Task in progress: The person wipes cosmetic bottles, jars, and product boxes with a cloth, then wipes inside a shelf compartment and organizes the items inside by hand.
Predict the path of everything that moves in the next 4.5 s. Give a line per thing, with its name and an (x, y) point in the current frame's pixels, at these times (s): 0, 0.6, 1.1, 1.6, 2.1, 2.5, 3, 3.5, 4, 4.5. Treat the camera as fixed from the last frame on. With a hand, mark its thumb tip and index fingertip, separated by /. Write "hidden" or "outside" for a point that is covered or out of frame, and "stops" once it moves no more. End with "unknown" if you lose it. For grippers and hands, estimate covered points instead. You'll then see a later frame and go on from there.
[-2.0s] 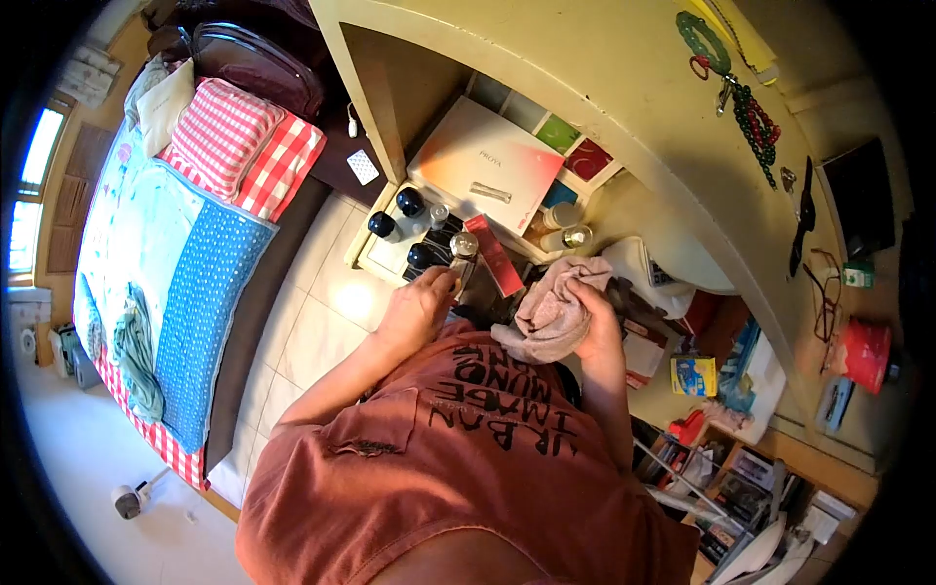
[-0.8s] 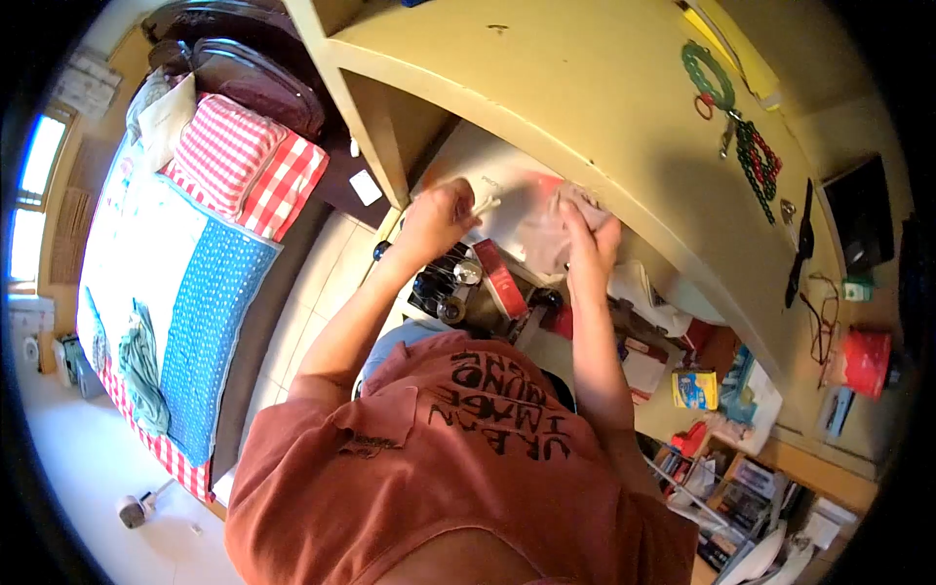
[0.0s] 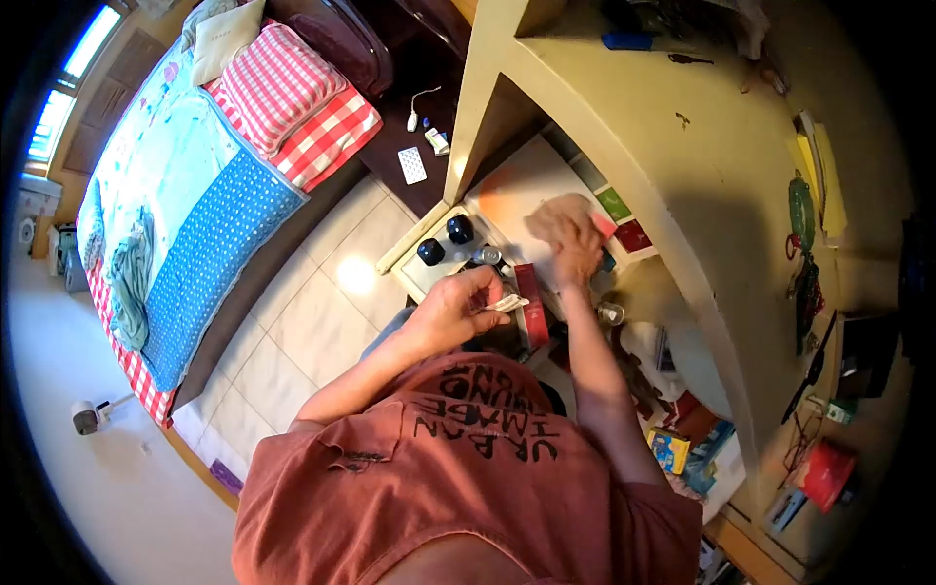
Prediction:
pale pink cloth: (559, 219) (545, 177) (543, 230) (587, 227) (561, 269) (587, 246) (584, 242) (589, 258) (576, 256) (584, 275)
small white cosmetic tube: (507, 304) (502, 296) (520, 241) (550, 229) (552, 225) (553, 222) (548, 201) (544, 198) (551, 209) (560, 223)
left hand: (501, 319)/(487, 303) (497, 312)/(482, 295) (511, 263)/(503, 239) (545, 253)/(545, 236) (536, 232)/(535, 224) (528, 245)/(536, 219) (522, 239)/(534, 221) (545, 219)/(549, 215) (570, 239)/(580, 238) (550, 208)/(553, 210)
right hand: (549, 243)/(557, 215) (530, 181)/(533, 161) (534, 246)/(524, 236) (581, 247)/(586, 235) (559, 275)/(556, 271) (565, 249)/(588, 235) (602, 235)/(598, 226) (602, 268)/(602, 253) (570, 260)/(586, 228) (589, 276)/(599, 255)

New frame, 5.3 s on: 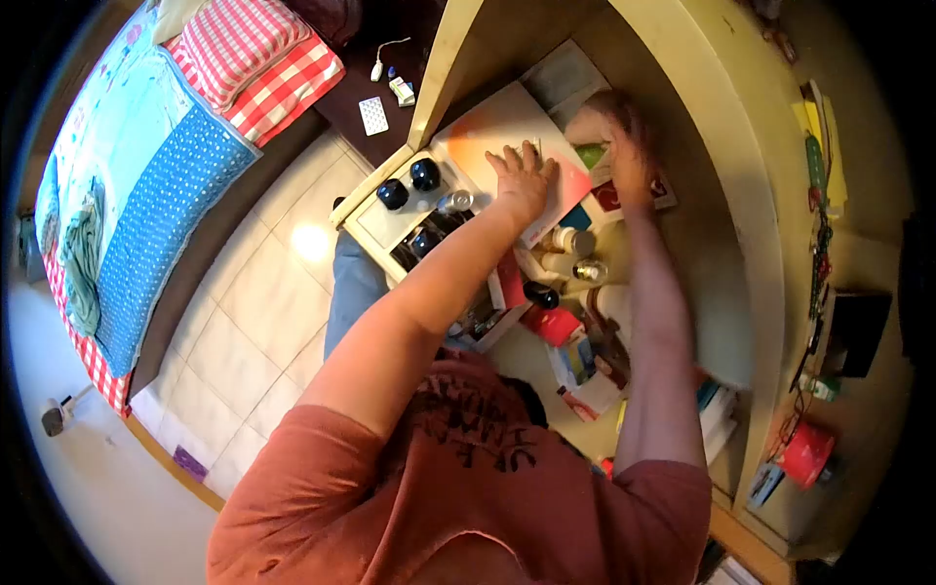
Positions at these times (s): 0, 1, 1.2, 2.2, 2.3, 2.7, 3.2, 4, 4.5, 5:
pale pink cloth: (600, 123) (579, 108) (566, 79) (558, 79) (561, 79) (621, 74) (651, 21) (699, 101) (660, 142) (688, 202)
left hand: (530, 191)/(547, 158) (504, 180)/(510, 157) stops
right hand: (620, 135)/(610, 109) (581, 126)/(567, 102) (579, 102)/(566, 74) (544, 98)/(533, 79) (551, 90)/(547, 68) (629, 98)/(627, 65) (640, 33)/(643, 2) (714, 103)/(722, 77) (681, 148)/(685, 123) (710, 186)/(723, 186)

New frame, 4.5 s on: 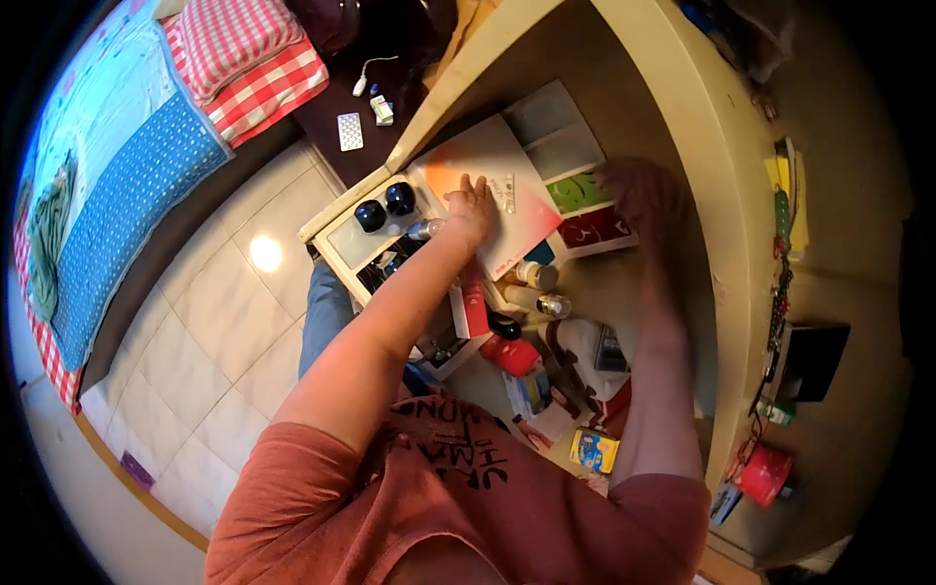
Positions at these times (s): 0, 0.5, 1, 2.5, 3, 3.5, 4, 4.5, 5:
pale pink cloth: (632, 186) (652, 243) (608, 223) (575, 186) (520, 124) (516, 123) (546, 167) (560, 247) (576, 196)
right hand: (652, 193)/(658, 170) (675, 229)/(687, 229) (617, 228)/(627, 225) (580, 185)/(580, 169) (527, 150)/(513, 125) (520, 132)/(503, 109) (558, 189)/(537, 164) (563, 258)/(562, 241) (579, 170)/(580, 160)

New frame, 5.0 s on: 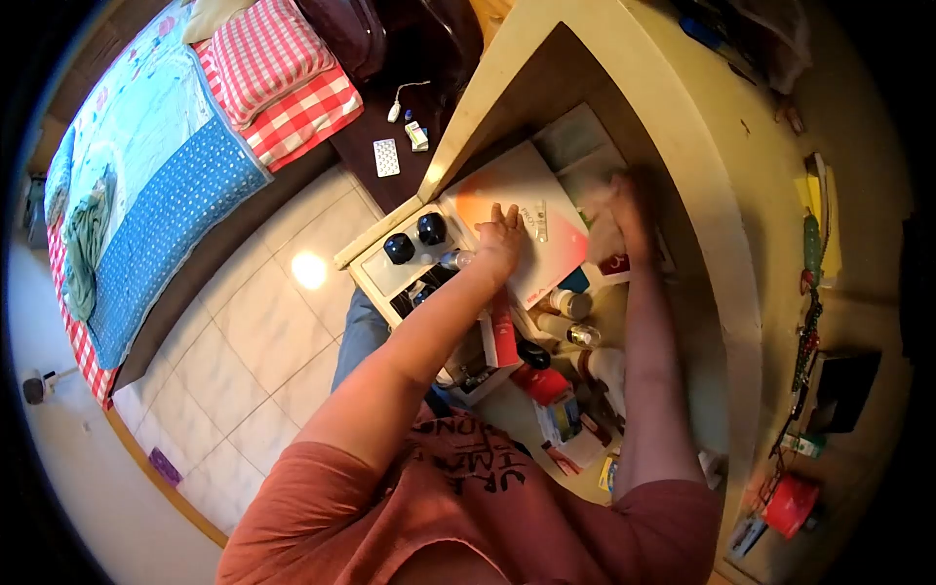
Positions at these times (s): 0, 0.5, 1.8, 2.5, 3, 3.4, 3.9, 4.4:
pale pink cloth: (608, 222) (527, 151) (506, 165) (501, 163) (501, 170) (530, 142) stops
right hand: (611, 195)/(612, 185) (502, 152)/(510, 141) (475, 166)/(484, 159) (466, 162)/(485, 141) (462, 179)/(473, 158) (480, 161)/(491, 131) (490, 157)/(498, 131) (496, 163)/(496, 144)

